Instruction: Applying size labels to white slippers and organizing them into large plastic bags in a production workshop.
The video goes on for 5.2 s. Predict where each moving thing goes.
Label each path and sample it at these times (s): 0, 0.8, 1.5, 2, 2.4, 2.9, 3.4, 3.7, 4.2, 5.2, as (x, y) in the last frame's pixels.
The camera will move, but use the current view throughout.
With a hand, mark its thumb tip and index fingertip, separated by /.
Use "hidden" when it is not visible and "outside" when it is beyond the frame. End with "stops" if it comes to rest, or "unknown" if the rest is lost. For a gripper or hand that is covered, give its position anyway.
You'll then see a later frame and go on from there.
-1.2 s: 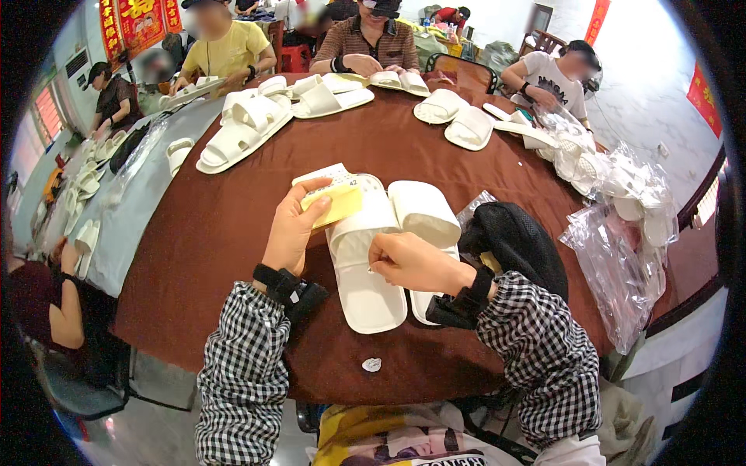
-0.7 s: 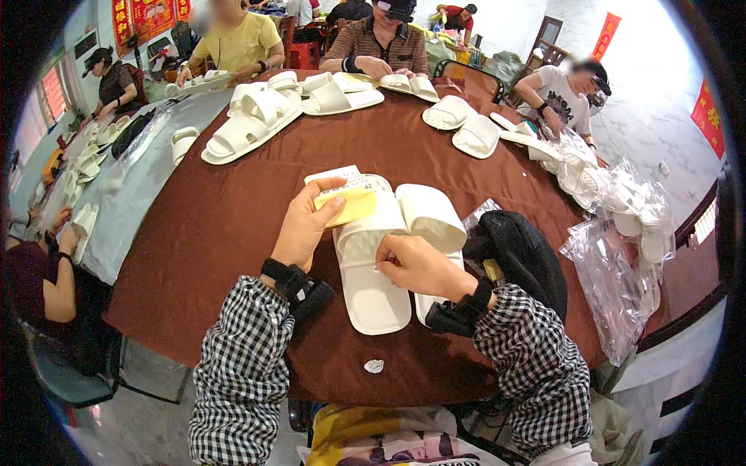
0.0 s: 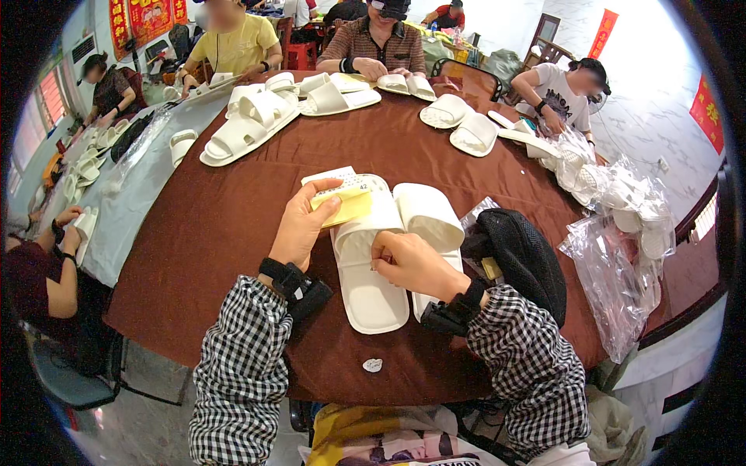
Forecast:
yellow and white size label sheets: (340, 199) (336, 202) (334, 201) (333, 200) (319, 180) (299, 170) (373, 239) (340, 233) (215, 211) (335, 186)
white slide slipper: (369, 257) (369, 257) (369, 257) (369, 257) (372, 253) (351, 240) (324, 230) (304, 221) (180, 210) (150, 192)
white slide slipper: (430, 240) (430, 240) (430, 240) (430, 240) (429, 256) (398, 253) (373, 246) (352, 229) (229, 200) (173, 197)
small round size sticker: (373, 268) hidden hidden (369, 266) (369, 266) (338, 252) hidden hidden hidden hidden
left hand: (340, 199)/(342, 184) (335, 200)/(338, 186) (332, 200)/(335, 186) (330, 202)/(334, 187) (334, 202)/(321, 168) (318, 216)/(305, 158) (372, 317)/(381, 244) (334, 297)/(350, 237) (215, 258)/(221, 211) (344, 221)/(338, 181)
right hand: (378, 264)/(381, 257) (404, 292)/(380, 272) (407, 292)/(377, 270) (447, 234)/(438, 222) (434, 235)/(439, 203) (424, 248)/(422, 214) (403, 250)/(386, 242) (399, 256)/(386, 245) (406, 261)/(394, 252) (411, 227)/(403, 217)

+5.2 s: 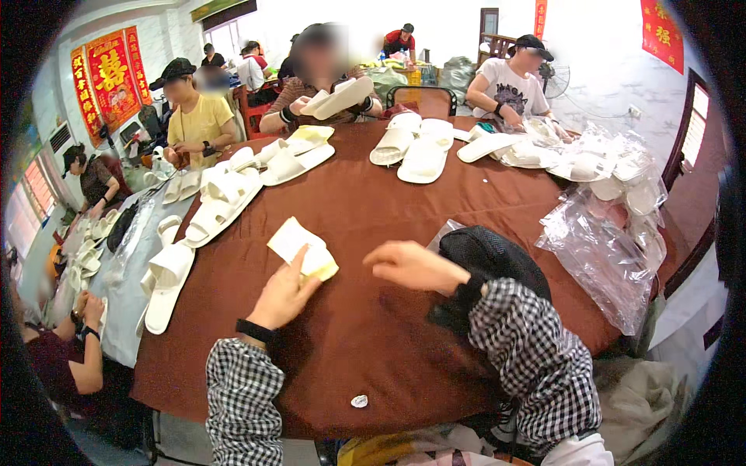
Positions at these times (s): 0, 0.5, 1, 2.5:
yellow and white size label sheets: (303, 249) (315, 269) (313, 269) (260, 242)
white slide slipper: (422, 162) (422, 161) (418, 166) (310, 311)
white slide slipper: (392, 147) (392, 147) (392, 147) (332, 232)
left hand: (317, 279)/(305, 244) (324, 305)/(315, 265) (322, 305)/(311, 265) (305, 298)/(261, 238)
right hand: (377, 270)/(369, 262) (411, 199)/(420, 185) (396, 212)/(406, 211) (355, 224)/(346, 219)

